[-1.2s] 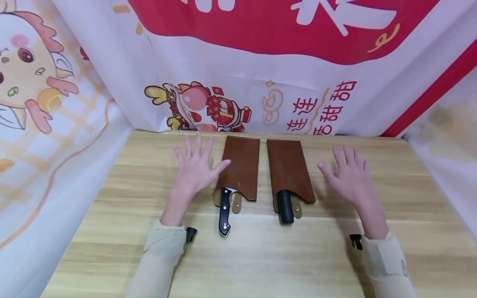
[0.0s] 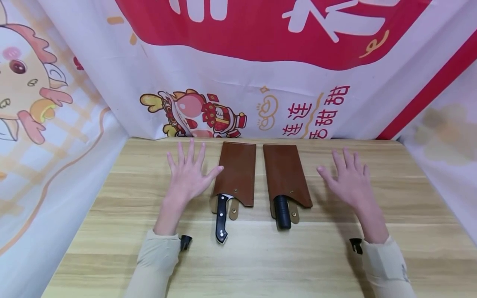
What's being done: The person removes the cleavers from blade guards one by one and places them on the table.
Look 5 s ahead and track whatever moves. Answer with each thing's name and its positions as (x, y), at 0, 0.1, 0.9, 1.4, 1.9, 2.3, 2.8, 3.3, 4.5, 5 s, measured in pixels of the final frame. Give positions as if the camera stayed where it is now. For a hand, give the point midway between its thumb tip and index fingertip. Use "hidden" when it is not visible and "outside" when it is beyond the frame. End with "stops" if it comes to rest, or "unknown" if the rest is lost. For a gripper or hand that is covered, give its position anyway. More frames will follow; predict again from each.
left hand: (210, 154) (210, 155) (209, 155) (203, 152) (200, 151) (205, 154) (211, 159) (216, 162) (216, 167) (216, 168)

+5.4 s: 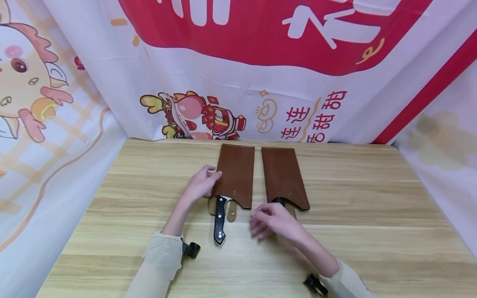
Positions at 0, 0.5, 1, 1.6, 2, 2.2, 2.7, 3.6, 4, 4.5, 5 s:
silver cleaver with riveted black handle: (221, 209) (221, 209) (228, 213) (231, 214) (229, 214) (228, 212) (226, 209) (225, 206) (223, 205) (217, 209) (215, 211)
brown leather blade guard: (235, 175) (235, 175) (237, 177) (239, 177) (239, 177) (237, 177) (236, 176) (235, 174) (231, 168) (221, 160) (211, 156)
left hand: (215, 170) (214, 171) (217, 174) (219, 176) (219, 177) (221, 180) (221, 180) (220, 174) (216, 169) (204, 161) (194, 157)
right hand: (247, 215) (240, 219) (236, 220) (233, 222) (230, 224) (227, 226) (224, 224) (221, 222) (218, 225) (214, 244) (213, 259)

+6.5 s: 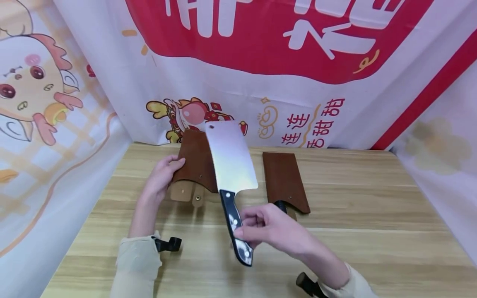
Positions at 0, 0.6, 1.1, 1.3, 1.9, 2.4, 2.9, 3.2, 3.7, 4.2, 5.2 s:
silver cleaver with riveted black handle: (233, 177) (240, 169) (243, 171) (243, 172) (242, 177) (242, 181) (241, 183) stops
brown leather blade guard: (195, 162) (199, 170) (200, 174) (200, 174) (201, 175) (202, 176) (203, 177) (202, 178) (203, 179) stops
left hand: (182, 160) (181, 167) (183, 169) (183, 169) (184, 170) (186, 174) (186, 178) (184, 180) (182, 183) (184, 179) (193, 171)
right hand: (230, 233) (229, 207) (229, 204) (229, 205) (229, 208) (231, 211) (227, 213) (228, 218) (229, 214) (233, 208) (249, 201)

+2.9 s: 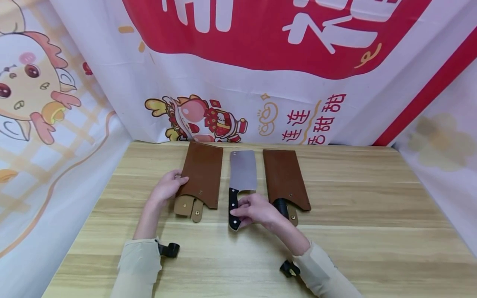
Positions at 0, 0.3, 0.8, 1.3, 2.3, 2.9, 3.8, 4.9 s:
left hand: (185, 176) (183, 179) (182, 181) (184, 177) (192, 169) (205, 166) (228, 167) (254, 172)
right hand: (227, 212) (228, 216) (229, 213) (233, 206) (249, 199) (259, 197) (274, 196) (286, 193)

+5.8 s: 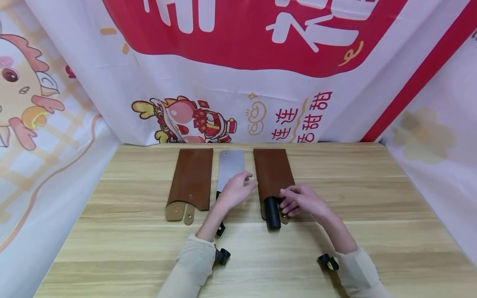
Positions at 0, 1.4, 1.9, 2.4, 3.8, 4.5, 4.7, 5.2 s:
black cleaver with round handle: (271, 205) (273, 206) (274, 204) (273, 203) (274, 196) stops
left hand: (251, 178) (261, 185) (263, 186) (261, 184) (260, 180) (260, 179) (261, 178) (260, 174)
right hand: (277, 194) (269, 211) (269, 212) (269, 212) (267, 205) stops

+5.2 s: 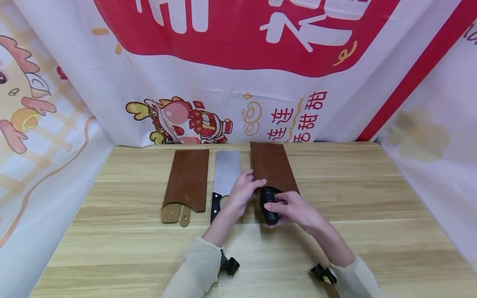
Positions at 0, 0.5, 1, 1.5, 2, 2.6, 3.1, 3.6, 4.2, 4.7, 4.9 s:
brown leather blade guard: (272, 167) (268, 164) (265, 162) (263, 160) (262, 156) (258, 154) stops
left hand: (256, 174) (253, 169) (250, 168) (246, 167) (246, 165) (243, 163) stops
right hand: (261, 205) (258, 210) (256, 213) (255, 207) (254, 206) (251, 214) (250, 214) (249, 211) (252, 214) (255, 220) (256, 221)

